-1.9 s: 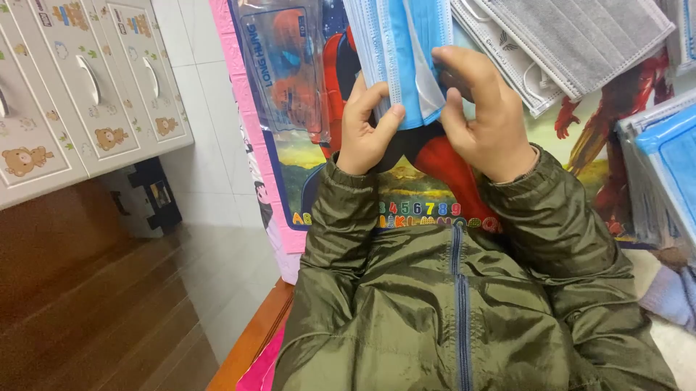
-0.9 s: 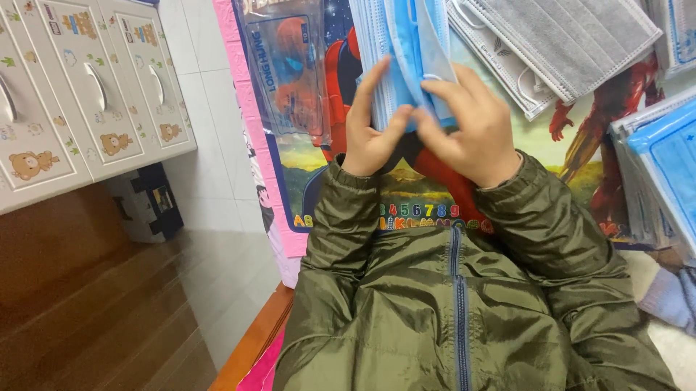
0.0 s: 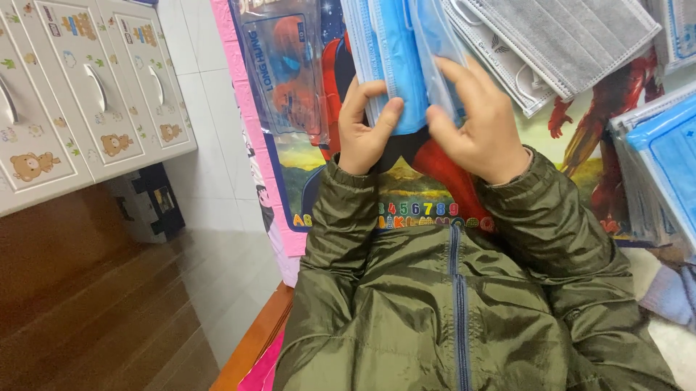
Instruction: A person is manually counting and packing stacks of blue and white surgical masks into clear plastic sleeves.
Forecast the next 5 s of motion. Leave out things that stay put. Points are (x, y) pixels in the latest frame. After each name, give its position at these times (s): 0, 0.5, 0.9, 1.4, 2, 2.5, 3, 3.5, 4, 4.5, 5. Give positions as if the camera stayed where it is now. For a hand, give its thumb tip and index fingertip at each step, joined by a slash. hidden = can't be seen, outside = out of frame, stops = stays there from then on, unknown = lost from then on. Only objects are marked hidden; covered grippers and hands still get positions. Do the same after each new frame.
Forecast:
stack of blue surgical masks: (402, 60) (402, 61) (407, 62) (410, 62) (415, 63) (418, 63) (420, 66) (416, 64) (431, 65) (429, 105) (415, 103)
left hand: (398, 105)/(389, 92) (417, 119)/(401, 92) (378, 102)/(370, 61) (394, 109)/(366, 59) (400, 109)/(397, 98) (383, 98)/(396, 93) (390, 107)/(404, 98) (394, 109)/(390, 112) (395, 120)/(385, 88) (379, 144)/(376, 97) (381, 157)/(371, 113)
right hand: (436, 110)/(437, 60) (394, 146)/(427, 57) (456, 100)/(430, 58) (413, 126)/(430, 51) (399, 146)/(431, 55) (448, 103)/(429, 59) (450, 103)/(441, 50) (446, 106)/(437, 58) (476, 99)/(513, 26) (480, 131)/(467, 110) (505, 109)/(501, 107)

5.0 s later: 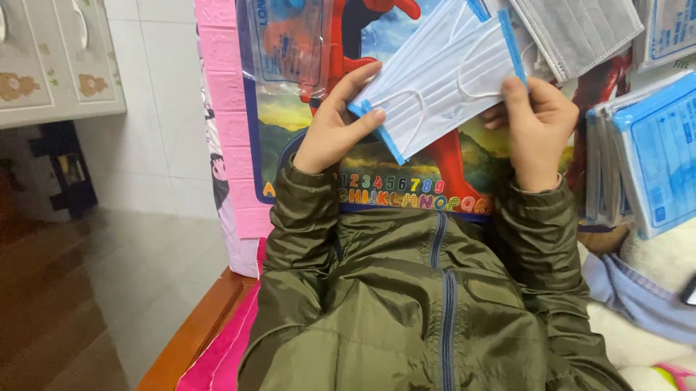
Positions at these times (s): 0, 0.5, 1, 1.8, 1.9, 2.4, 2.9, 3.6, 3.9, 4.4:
stack of blue surgical masks: (424, 65) (433, 80) (434, 83) (435, 103) (437, 107) (436, 101) (432, 118) (431, 124) stops
single blue and white surgical mask: (448, 87) (621, 48) (423, 75) hidden hidden hidden hidden hidden hidden hidden
left hand: (382, 119)/(377, 69) (372, 108)/(379, 72) (366, 112)/(381, 69) (372, 135)/(376, 83) (377, 137)/(381, 88) (388, 124)/(367, 65) (402, 132)/(371, 96) (402, 139)/(366, 85) (373, 147)/(356, 104) (376, 163)/(369, 138)
right hand: (510, 85)/(503, 83) (595, 118)/(581, 112) (402, 142)/(392, 128) (472, 125)/(551, 37) (471, 127)/(482, 68) (445, 124)/(499, 63) (446, 138)/(469, 108) (447, 136)/(469, 88) (451, 128)/(465, 95) (457, 127)/(467, 104)

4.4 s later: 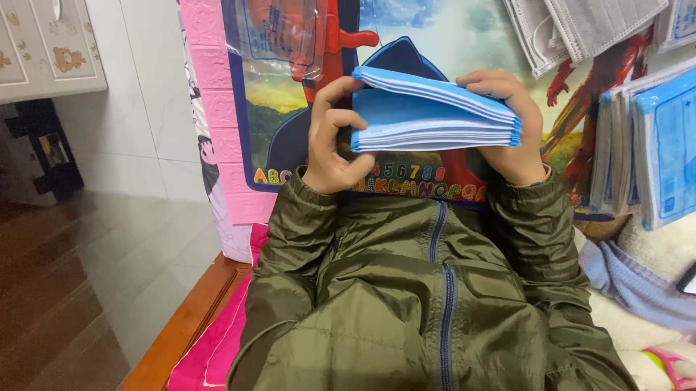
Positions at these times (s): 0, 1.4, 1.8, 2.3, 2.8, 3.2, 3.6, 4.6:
stack of blue surgical masks: (435, 113) (435, 110) (435, 113) (434, 106) (437, 112) (439, 110) (441, 112) (441, 76)
left hand: (371, 152)/(363, 126) (371, 141)/(365, 107) (380, 157)/(378, 132) (393, 118)/(381, 68) (389, 118)/(379, 81) (392, 115)/(377, 85) (399, 117)/(381, 83) (379, 69)/(377, 40)
right hand: (458, 113)/(470, 89) (455, 114)/(470, 90) (457, 113)/(466, 89) (449, 120)/(471, 85) (452, 124)/(499, 58) (456, 148)/(488, 138) (446, 152)/(450, 150) (500, 62)/(511, 31)

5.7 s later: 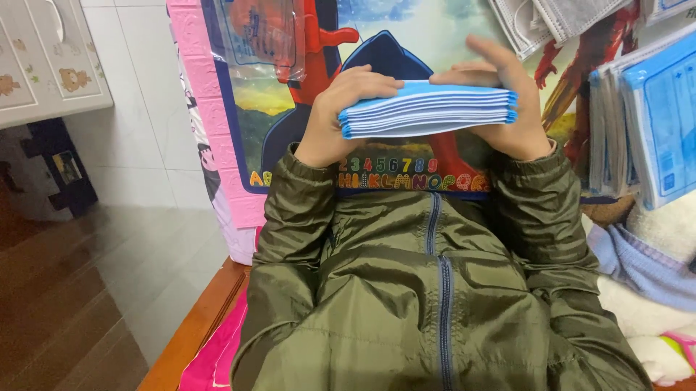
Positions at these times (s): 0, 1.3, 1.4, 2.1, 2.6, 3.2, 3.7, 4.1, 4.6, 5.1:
stack of blue surgical masks: (427, 109) (458, 69) (465, 61) (463, 35) (463, 24) outside outside outside (561, 88) (535, 97)
clear plastic sleeve with blue print: (257, 29) (257, 29) (257, 29) outside outside outside (177, 25) (267, 25) (339, 53) (350, 50)
left hand: (397, 129)/(397, 94) (327, 2)/outside outside outside outside outside (175, 54)/(110, 8) (334, 96)/(343, 71) (425, 69)/(415, 61) (407, 83)/(405, 62)
right hand: (443, 111)/(470, 44) (485, 101)/(488, 61) (492, 98)/(494, 64) (489, 76)/(490, 37) (490, 63)/(490, 24) outside outside (575, 17)/outside (583, 132)/(577, 98) (563, 138)/(537, 109)

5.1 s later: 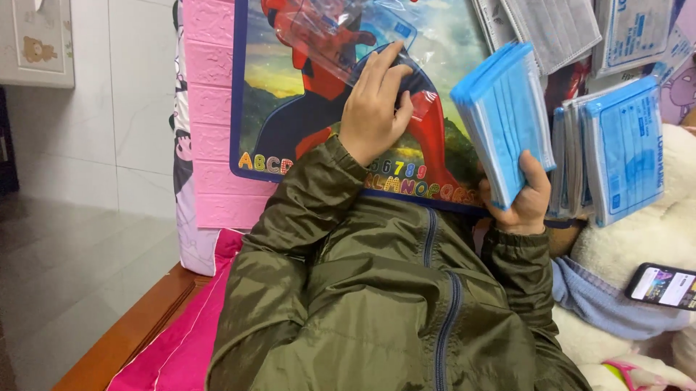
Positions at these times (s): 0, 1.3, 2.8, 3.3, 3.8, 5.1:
stack of blue surgical masks: (505, 123) (457, 136) (445, 142) (459, 142) (414, 153) (451, 118)
clear plastic sleeve with blue print: (364, 49) (369, 55) (384, 53) (430, 37) (460, 27) (460, 22)
left hand: (404, 93)/(408, 72) (453, 139)/(452, 100) (380, 96)/(362, 58) (403, 44)/(393, 27) (417, 72)/(426, 43) (417, 71)/(407, 45)
right hand: (527, 157)/(503, 135) (468, 189)/(483, 158) (448, 148)/(452, 123) (466, 161)/(461, 119) (429, 157)/(417, 135) (451, 120)/(459, 88)

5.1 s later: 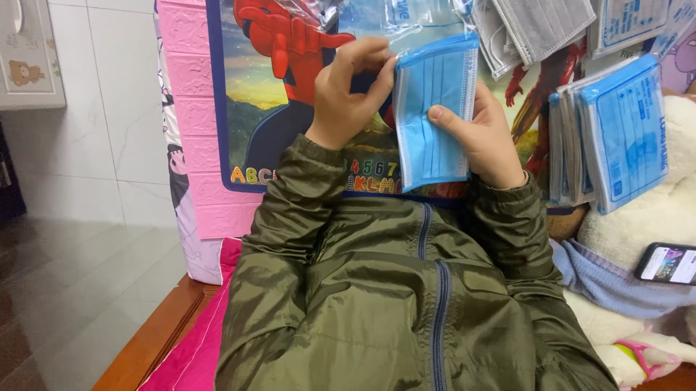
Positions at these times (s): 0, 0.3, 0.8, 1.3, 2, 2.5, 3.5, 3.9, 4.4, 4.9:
left hand: (394, 68)/(379, 43) (396, 75)/(395, 62) (377, 53)/(358, 8) (392, 75)/(405, 37) (406, 88)/(412, 60) (398, 86)/(399, 45) (390, 83)/(389, 72) (398, 80)/(381, 46) (397, 76)/(391, 61) (402, 85)/(405, 45)
right hand: (435, 115)/(442, 81) (433, 115)/(441, 82) (437, 117)/(449, 78) (440, 130)/(446, 93) (441, 122)/(448, 85) (443, 118)/(459, 77) (436, 118)/(453, 73) (438, 120)/(456, 73) (436, 120)/(455, 77) (434, 122)/(459, 72)

